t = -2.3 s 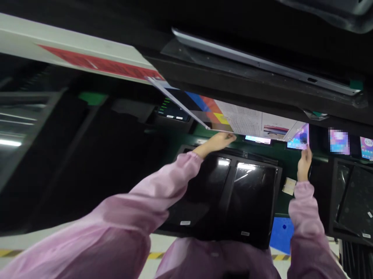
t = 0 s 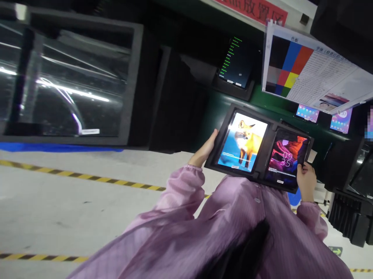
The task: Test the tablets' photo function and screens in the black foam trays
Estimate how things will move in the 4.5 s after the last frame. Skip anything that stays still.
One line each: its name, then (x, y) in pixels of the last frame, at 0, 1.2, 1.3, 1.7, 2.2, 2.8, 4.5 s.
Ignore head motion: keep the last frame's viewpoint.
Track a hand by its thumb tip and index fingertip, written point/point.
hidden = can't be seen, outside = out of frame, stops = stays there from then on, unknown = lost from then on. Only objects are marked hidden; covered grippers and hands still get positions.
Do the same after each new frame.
left hand: (218, 127)/(228, 134) (228, 169)/(216, 136) (229, 168)/(216, 136) (221, 139)/(222, 134) (211, 131)/(219, 132) (223, 123)/(223, 120) (223, 123)/(222, 120)
right hand: (299, 165)/(301, 163) (285, 175)/(303, 159) (286, 174)/(305, 159) (289, 146)/(301, 135) (265, 103)/(263, 98) (264, 96)/(257, 94) (275, 82)/(284, 70)

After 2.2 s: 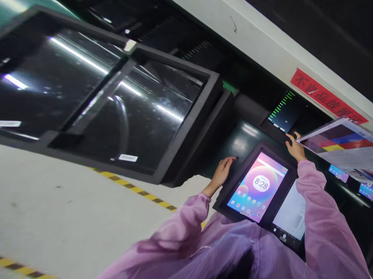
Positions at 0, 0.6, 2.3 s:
left hand: (231, 159)/(236, 159) (242, 150)/(242, 146) (242, 150)/(242, 146)
right hand: (287, 142)/(286, 135) (288, 135)/(281, 130) (300, 124)/(310, 116)

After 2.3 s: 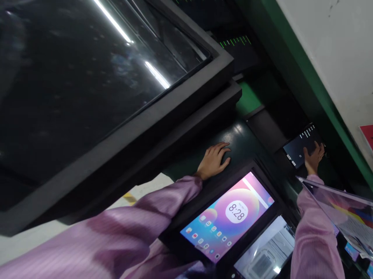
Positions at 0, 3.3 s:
left hand: (229, 158)/(231, 152) (238, 150)/(232, 147)
right hand: (302, 149)/(315, 143) (320, 205)/(322, 201)

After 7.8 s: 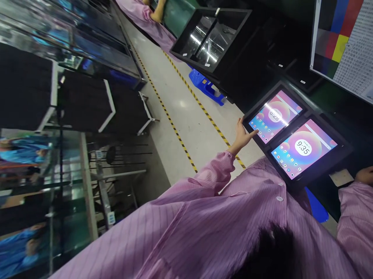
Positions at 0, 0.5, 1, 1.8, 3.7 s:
black foam tray holding two tablets: (290, 133) (291, 133) (291, 132) (285, 134) outside
left hand: (259, 131)/(245, 116) (256, 131)/(244, 115) (260, 125)/(245, 109) (252, 114)/(248, 118) (358, 111)/(352, 113)
right hand: (370, 169)/outside (370, 168)/outside (370, 171)/outside (365, 168)/(361, 163) (336, 163)/(341, 159)

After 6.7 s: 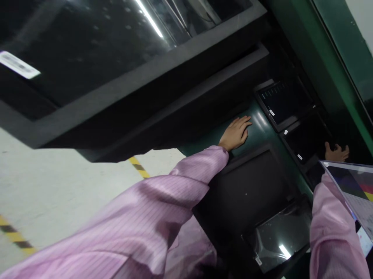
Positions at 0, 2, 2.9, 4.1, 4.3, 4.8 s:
left hand: (247, 131)/(253, 125) (297, 171)/(298, 169) (309, 180)/(309, 176) (314, 190)/(314, 186) (315, 192)/(316, 188) (312, 189)/(313, 187)
right hand: (329, 141)/(334, 142) (340, 213)/(352, 213) (330, 226)/(332, 217) (322, 236)/(324, 227) stops

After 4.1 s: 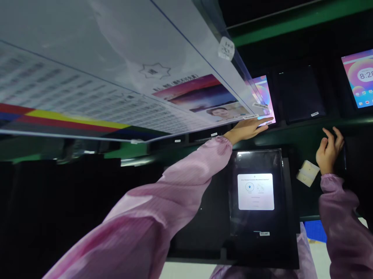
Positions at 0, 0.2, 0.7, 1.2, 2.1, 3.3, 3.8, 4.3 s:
black foam tray holding two tablets: (280, 98) (280, 98) (280, 98) (280, 98) (280, 98) (333, 85) (285, 98) (185, 211)
left hand: (267, 126)/(272, 120) (270, 126)/(274, 120) (265, 128)/(271, 123) (277, 124)/(282, 119) (263, 123)/(258, 130) (278, 111)/(274, 107) unknown
right hand: (324, 139)/(322, 130) (324, 139)/(322, 130) (324, 139)/(322, 130) (324, 139)/(322, 130) (327, 138)/(326, 130) (329, 137)/(326, 130) (342, 123)/(326, 117) (302, 215)/(302, 184)

